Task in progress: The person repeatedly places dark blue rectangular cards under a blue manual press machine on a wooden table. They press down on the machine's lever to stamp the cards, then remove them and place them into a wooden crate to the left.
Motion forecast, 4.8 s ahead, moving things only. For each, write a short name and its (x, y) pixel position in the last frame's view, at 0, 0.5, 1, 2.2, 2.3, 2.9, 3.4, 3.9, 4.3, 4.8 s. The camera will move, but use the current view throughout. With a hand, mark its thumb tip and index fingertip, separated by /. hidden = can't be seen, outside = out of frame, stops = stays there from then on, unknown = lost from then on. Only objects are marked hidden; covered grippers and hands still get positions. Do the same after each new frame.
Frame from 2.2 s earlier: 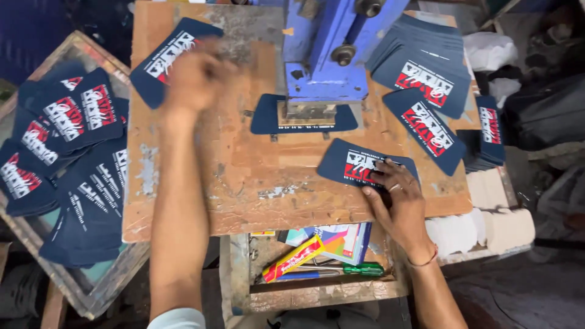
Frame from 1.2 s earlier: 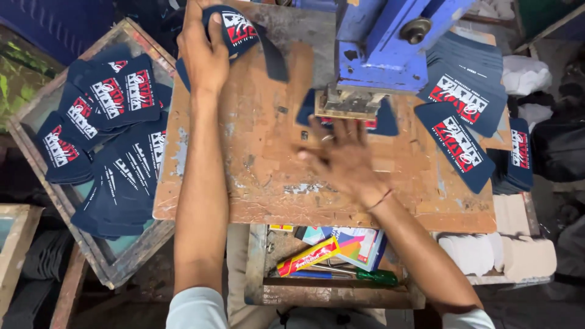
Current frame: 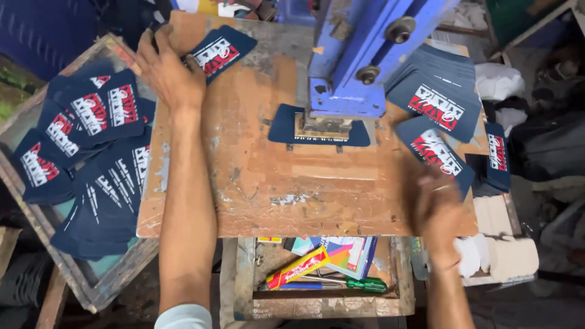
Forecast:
dark blue printed card: (212, 55) (202, 72) (202, 72) hidden hidden hidden hidden hidden hidden hidden
dark blue printed card: (318, 127) (320, 126) (239, 48) (192, 58) (197, 56) (188, 73) (188, 73) (188, 73) hidden hidden
dark blue printed card: (436, 155) (413, 176) (391, 145) (313, 129) (313, 129) (313, 129) (310, 108) (218, 45) (225, 46) (225, 51)
dark blue printed card: (436, 107) (436, 107) (436, 107) (412, 118) (419, 125) (390, 145) (364, 163) (329, 124) (324, 122) (324, 122)
dark blue printed card: hidden hidden hidden (418, 145) (418, 145) (418, 145) (418, 145) (418, 145) (418, 145) (434, 141)
left hand: (183, 52)/(168, 25) (286, 114)/(282, 102) (241, 50)/(247, 38) (193, 75)/(187, 64) (199, 74)/(194, 62) (298, 92)/(296, 79) (280, 89)/(280, 76) (177, 44)/(186, 31) (211, 61)/(196, 34) (221, 81)/(202, 56)
right hand: (435, 172)/(435, 166) (396, 185)/(404, 180) (343, 169)/(365, 136) (422, 141)/(432, 124) (429, 146)/(438, 134) unknown

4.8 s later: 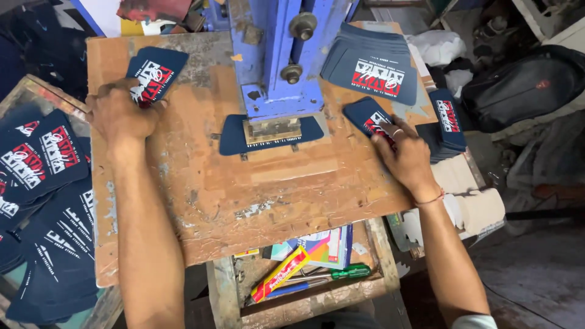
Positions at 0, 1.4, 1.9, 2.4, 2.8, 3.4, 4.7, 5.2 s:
dark blue printed card: (271, 133) (146, 64) (131, 61) (112, 94) (118, 93) (153, 76) (109, 103) (109, 103)
dark blue printed card: (379, 128) (276, 127) (266, 137) (276, 129) (270, 132) (273, 132) (237, 91) (133, 63)
dark blue printed card: (377, 78) (377, 78) (377, 78) (377, 78) (377, 78) (381, 127) (354, 146) (272, 131)
left hand: (163, 105)/(135, 83) (133, 61)/(136, 47) (99, 59)/(96, 47) (226, 130)/(178, 70) (213, 121)/(174, 68) (163, 104)/(134, 84) (220, 83)/(223, 72) (101, 59)/(99, 44)
right hand: (377, 137)/(386, 124) (248, 176)/(256, 135) (256, 230)/(257, 184) (244, 186)/(250, 143) (236, 192)/(241, 152) (381, 140)/(386, 129) (306, 185)/(324, 146) (229, 190)/(235, 149)

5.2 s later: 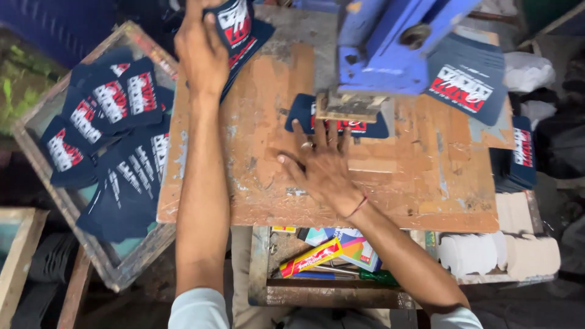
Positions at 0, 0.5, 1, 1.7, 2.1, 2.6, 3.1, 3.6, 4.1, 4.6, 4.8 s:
dark blue printed card: (233, 23) (242, 51) (241, 44) (226, 53) hidden hidden hidden hidden hidden hidden hidden
dark blue printed card: (336, 118) (338, 121) (338, 121) (338, 115) (270, 26) (251, 12) (248, 14) (226, 44) (226, 44) hidden hidden
dark blue printed card: (461, 90) (462, 92) (453, 138) (405, 173) (356, 118) (335, 117) (335, 117) (335, 117) (343, 110) (264, 30) (258, 20)
dark blue printed card: hidden hidden (459, 149) (459, 149) (459, 149) (459, 149) (451, 142) (397, 174) (395, 175) (338, 120) (338, 121)
left hand: (205, 15)/outside (208, 59)/(211, 39) (243, 75)/(229, 46) (308, 98)/(311, 83) (242, 31)/(247, 21) (203, 15)/(206, 2) (203, 17)/(205, 3) (292, 94)/(292, 83) (308, 92)/(310, 80) (226, 19)/(227, 12) (212, 14)/(210, 4)
right hand: (283, 164)/(297, 127) (437, 131)/(462, 87) (462, 153)/(464, 150) (361, 204)/(381, 169) (315, 154)/(326, 124) (311, 203)/(320, 162) (425, 158)/(450, 135) (385, 191)/(394, 180) (349, 207)/(371, 172) (293, 161)/(306, 125) (297, 171)/(307, 135)

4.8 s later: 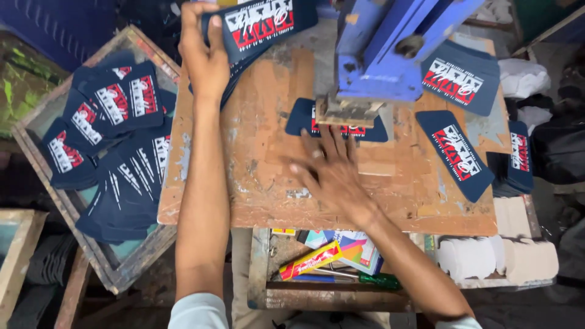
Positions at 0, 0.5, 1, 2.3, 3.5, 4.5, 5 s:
dark blue printed card: (259, 22) (256, 17) (231, 39) hidden hidden hidden hidden
dark blue printed card: (336, 122) (334, 118) (334, 118) (238, 33) (236, 39) (227, 52) hidden
dark blue printed card: (454, 154) (454, 154) (396, 174) (334, 118) (333, 121) (298, 37) (256, 20)
dark blue printed card: (453, 82) (453, 82) (453, 82) (453, 82) (457, 159) (410, 141) (339, 120)
dark blue printed card: hidden hidden hidden hidden (459, 123) (458, 140) (458, 140)
stack of dark blue printed cards: (459, 73) (459, 73) (459, 73) (459, 73) (465, 77) (460, 87) (460, 87)
left hand: (213, 15)/(212, 6) (208, 12)/(206, 2) (239, 47)/(226, 27) (202, 34)/(206, 19) (244, 76)/(222, 41) (274, 50)/(283, 37) (209, 10)/outside
right hand: (296, 171)/(306, 136) (391, 182)/(399, 163) (393, 190)/(400, 178) (283, 164)/(299, 127) (438, 162)/(465, 129) (352, 165)/(378, 132) (287, 163)/(303, 127)

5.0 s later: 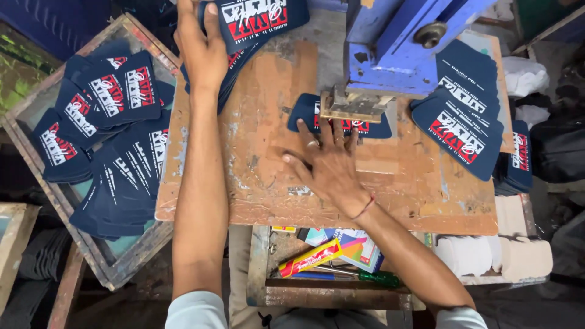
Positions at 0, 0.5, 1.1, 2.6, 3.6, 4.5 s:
dark blue printed card: (256, 16) (258, 14) (232, 44) hidden hidden hidden
dark blue printed card: (339, 118) (335, 119) (335, 119) (254, 56) (241, 58) (241, 58)
dark blue printed card: (458, 136) (448, 134) (398, 179) (344, 119) (338, 120) (262, 17)
dark blue printed card: hidden hidden (466, 156) (466, 156) (403, 172) (341, 118)
left hand: (208, 4)/outside (205, 8)/outside (283, 77)/(279, 63) (264, 79)/(245, 33) (303, 106)/(303, 90) (216, 7)/outside
right hand: (287, 161)/(303, 124) (423, 161)/(440, 128) (384, 195)/(394, 183) (369, 178)/(383, 146) (381, 187)/(393, 173) (289, 162)/(303, 125)

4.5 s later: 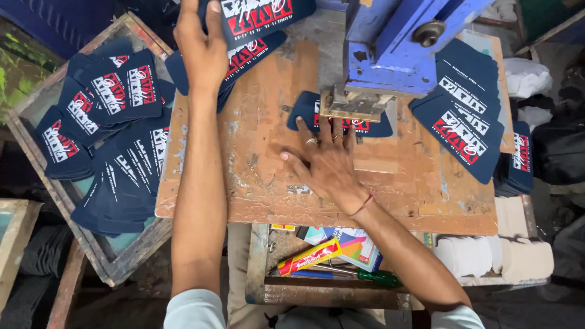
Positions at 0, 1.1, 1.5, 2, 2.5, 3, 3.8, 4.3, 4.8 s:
dark blue printed card: (258, 13) (234, 49) (234, 49) (234, 49) (234, 49) (234, 49) hidden hidden hidden
dark blue printed card: (340, 116) (337, 120) (339, 117) (299, 42) (256, 2) (250, 5) (236, 49) stops
dark blue printed card: (458, 137) (391, 177) (392, 177) (363, 117) (336, 113) (336, 113) (338, 115) (296, 23) (254, 3)
dark blue printed card: hidden (463, 137) (463, 137) (463, 137) (463, 137) (444, 136) (410, 171) (383, 125) (334, 115)
left hand: (212, 3)/outside (271, 67)/(270, 61) (305, 106)/(303, 94) (278, 43)/(288, 30) (207, 1)/outside (203, 5)/outside (308, 105)/(306, 91) (274, 39)/(284, 27) outside
right hand: (287, 161)/(302, 124) (379, 192)/(390, 181) (354, 206)/(370, 178) (317, 153)/(335, 118) (315, 189)/(323, 151) (441, 157)/(450, 142) (401, 193)/(406, 177) (335, 160)/(356, 122) (302, 185)/(311, 143)

